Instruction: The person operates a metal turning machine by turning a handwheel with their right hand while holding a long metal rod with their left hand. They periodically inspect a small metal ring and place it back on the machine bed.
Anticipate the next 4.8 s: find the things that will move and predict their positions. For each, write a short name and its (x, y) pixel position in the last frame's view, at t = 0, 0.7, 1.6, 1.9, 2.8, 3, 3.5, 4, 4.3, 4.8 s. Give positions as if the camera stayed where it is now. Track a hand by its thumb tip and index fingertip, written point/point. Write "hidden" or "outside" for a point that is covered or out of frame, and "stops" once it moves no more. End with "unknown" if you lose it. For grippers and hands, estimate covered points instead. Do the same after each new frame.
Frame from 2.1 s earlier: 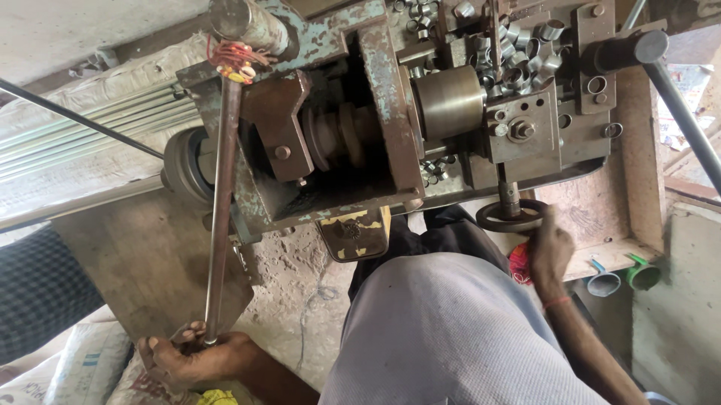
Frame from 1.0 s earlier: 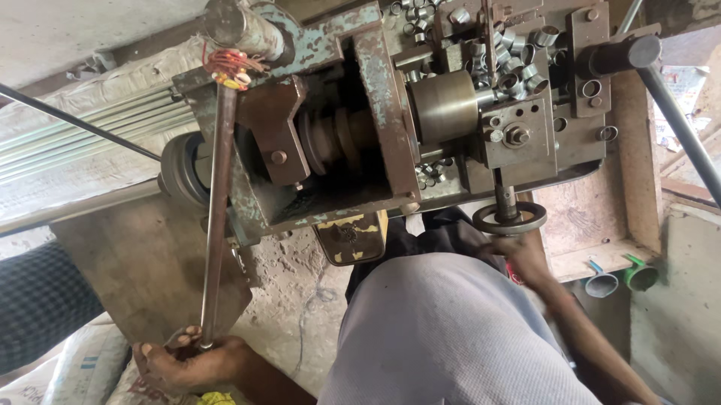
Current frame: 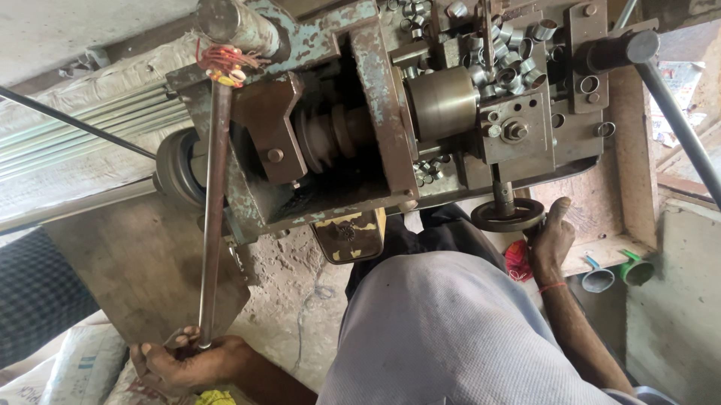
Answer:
left hand: (194, 331)/(160, 348) (147, 350)/(138, 334) (145, 350)/(141, 336) (153, 355)/(145, 342) (152, 347)/(137, 341) (145, 355)/(133, 341) (142, 354)/(158, 342) (144, 354)/(140, 338) (181, 335)/(155, 352) (167, 339)/(148, 345)
right hand: (569, 198)/(536, 232) (509, 237)/(498, 235) (483, 229)/(484, 232) (558, 205)/(524, 216) (480, 221)/(482, 223) (516, 225)/(513, 229) (485, 233)/(487, 223) (485, 231)/(479, 240) (557, 205)/(526, 212) (569, 199)/(536, 235)

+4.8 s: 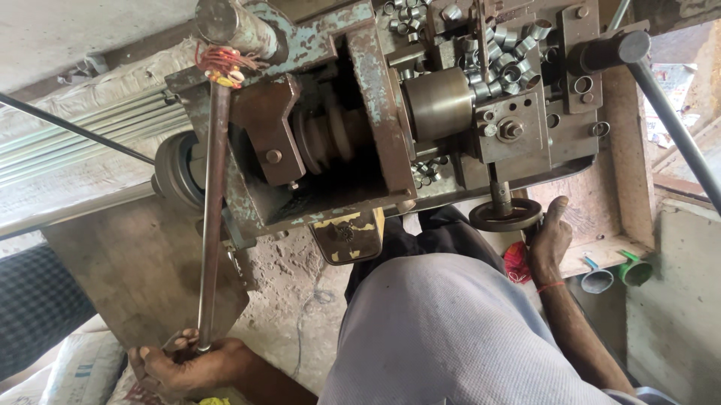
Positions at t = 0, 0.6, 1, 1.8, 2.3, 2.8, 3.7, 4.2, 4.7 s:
left hand: (168, 340)/(149, 346) (165, 346)/(150, 339) (202, 329)/(163, 348) (165, 348)/(149, 350) (143, 352)/(142, 336) (168, 342)/(143, 349) (134, 362)/(134, 348) (181, 324)/(147, 356) (150, 356)/(138, 347)
right hand: (569, 198)/(536, 234) (515, 232)/(507, 239) (497, 224)/(490, 216) (554, 207)/(522, 214) (569, 198)/(535, 232) (504, 221)/(501, 215) (509, 226)/(502, 223) (553, 209)/(517, 226) (565, 197)/(530, 231)

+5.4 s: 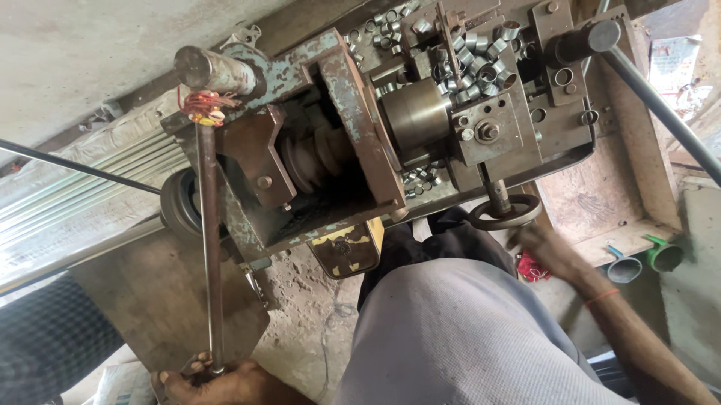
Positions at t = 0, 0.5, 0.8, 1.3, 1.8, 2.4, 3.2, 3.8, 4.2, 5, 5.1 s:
long metal lever rod: (212, 245) (214, 245) (213, 247) (217, 243) (219, 246) (220, 243) (219, 245) (220, 245) (225, 244) (232, 243) (225, 241)
left hand: (162, 378)/(162, 369) (197, 347)/(168, 378) (209, 345)/(176, 374) (172, 375)/(162, 368) (171, 376)/(162, 367) (165, 375)/(159, 364) (180, 374)/(166, 374) (183, 359)/(162, 370) (200, 356)/(175, 370) (187, 381)/(175, 367) (205, 353)/(179, 370)
right hand: (513, 230)/(507, 238) (488, 232)/(488, 225) (504, 219)/(501, 218) (556, 198)/(526, 226) (565, 199)/(537, 234) (502, 243)/(492, 246) (498, 224)/(503, 219) (562, 200)/(536, 236) (539, 207)/(523, 237) (507, 225)/(496, 213) (497, 228)/(489, 218)

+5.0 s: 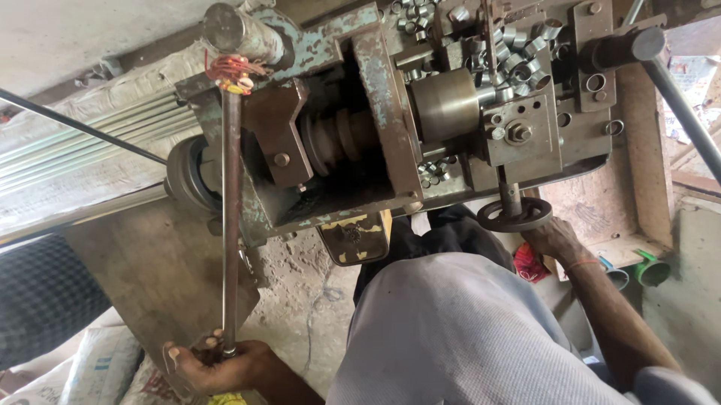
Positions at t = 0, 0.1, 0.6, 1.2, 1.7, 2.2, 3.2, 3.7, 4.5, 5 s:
long metal lever rod: (231, 223) (225, 220) (223, 224) stops
left hand: (179, 361)/(167, 346) (199, 334)/(172, 350) (185, 344)/(167, 349) (187, 330)/(165, 346) (195, 335)/(167, 348) (198, 333)/(165, 356) (162, 357)/(154, 351) (193, 336)/(166, 353) (177, 341)/(156, 346) (151, 358)/(155, 348)
right hand: (509, 222)/(499, 210) (500, 225)/(492, 214) (490, 223)/(488, 230) (573, 202)/(544, 240) (509, 221)/(506, 234) (491, 238)/(491, 238) (524, 215)/(504, 229) (572, 204)/(541, 237) (523, 226)/(516, 229) (494, 227)/(481, 215)

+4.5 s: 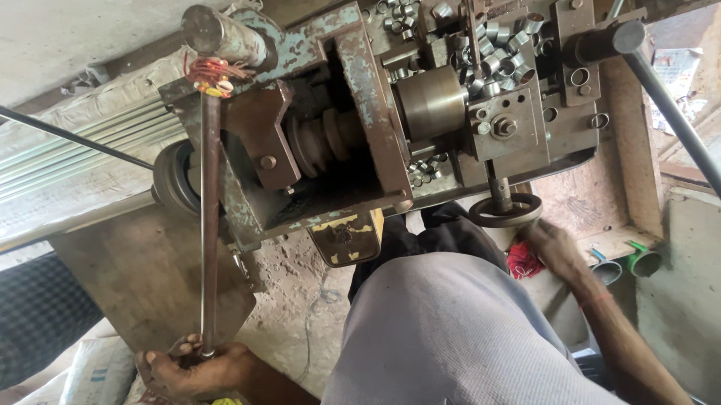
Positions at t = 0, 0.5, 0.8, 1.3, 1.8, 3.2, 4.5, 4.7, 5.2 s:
black metal handwheel: (506, 209) (507, 214) (504, 212) (511, 211) (510, 211) (496, 220) (531, 259) stops
long metal lever rod: (210, 224) (213, 229) (207, 231) (216, 228) (216, 229) (223, 226) (257, 226) (258, 223) (246, 226)
small shiny metal ring: hidden hidden hidden hidden hidden hidden (506, 74) (559, 110) (572, 187)
left hand: (172, 349)/(150, 355) (147, 368)/(151, 356) (180, 339)/(149, 361) (160, 367)/(162, 351) (161, 365)/(156, 354) (244, 341)/(239, 329) (304, 317)/(293, 304) (304, 316)/(286, 302) (295, 319)/(280, 304)
right hand: (519, 225)/(511, 229) (490, 227)/(477, 216) (513, 214)/(512, 206) (559, 202)/(528, 225) (569, 192)/(540, 230) (469, 235)/(466, 233) (520, 77)/(531, 73) (570, 118)/(573, 114) (570, 208)/(585, 157)

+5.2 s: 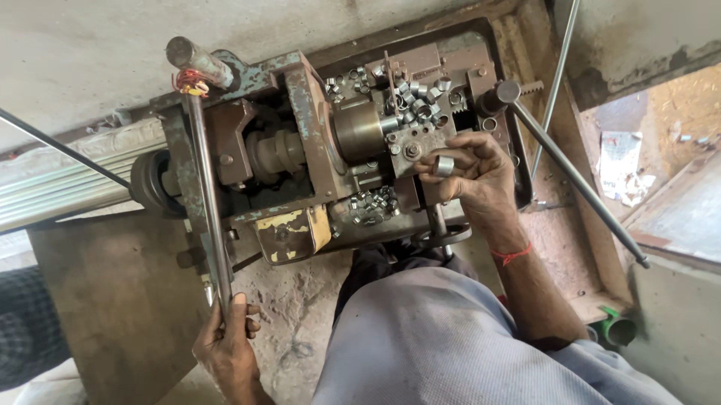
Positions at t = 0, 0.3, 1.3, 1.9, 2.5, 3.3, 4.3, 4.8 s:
small shiny metal ring: (444, 165) (430, 177) (407, 184) (422, 193) (441, 192) (435, 196) (424, 213) (428, 206)
right hand: (443, 180)/(450, 143) (432, 189)/(429, 162) (400, 207)/(409, 170) (439, 198)/(429, 200) (466, 190)/(444, 195) (461, 199)/(443, 205) (446, 208)/(432, 220) (443, 213)/(437, 217)

